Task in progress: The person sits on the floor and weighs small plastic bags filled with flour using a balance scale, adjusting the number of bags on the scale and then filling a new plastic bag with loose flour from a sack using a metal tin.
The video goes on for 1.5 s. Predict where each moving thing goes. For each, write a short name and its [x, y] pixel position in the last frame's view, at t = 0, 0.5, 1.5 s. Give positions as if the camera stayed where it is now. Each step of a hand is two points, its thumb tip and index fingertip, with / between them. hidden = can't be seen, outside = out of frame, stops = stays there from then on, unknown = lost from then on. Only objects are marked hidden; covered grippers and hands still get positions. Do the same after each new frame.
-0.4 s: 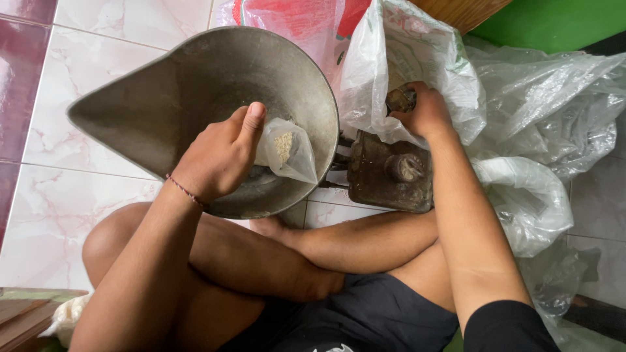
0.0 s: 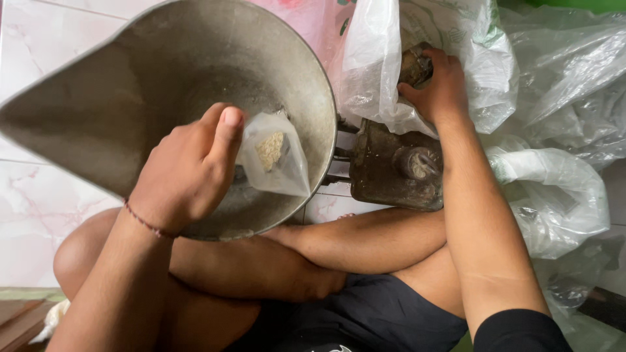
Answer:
round metal tin: [416, 66] [411, 60] [465, 44]
left hand: [237, 111]/[226, 150] [244, 117]/[251, 125] [277, 156]/[259, 103]
right hand: [400, 87]/[427, 52] [401, 80]/[428, 43] [496, 51]/[497, 33]

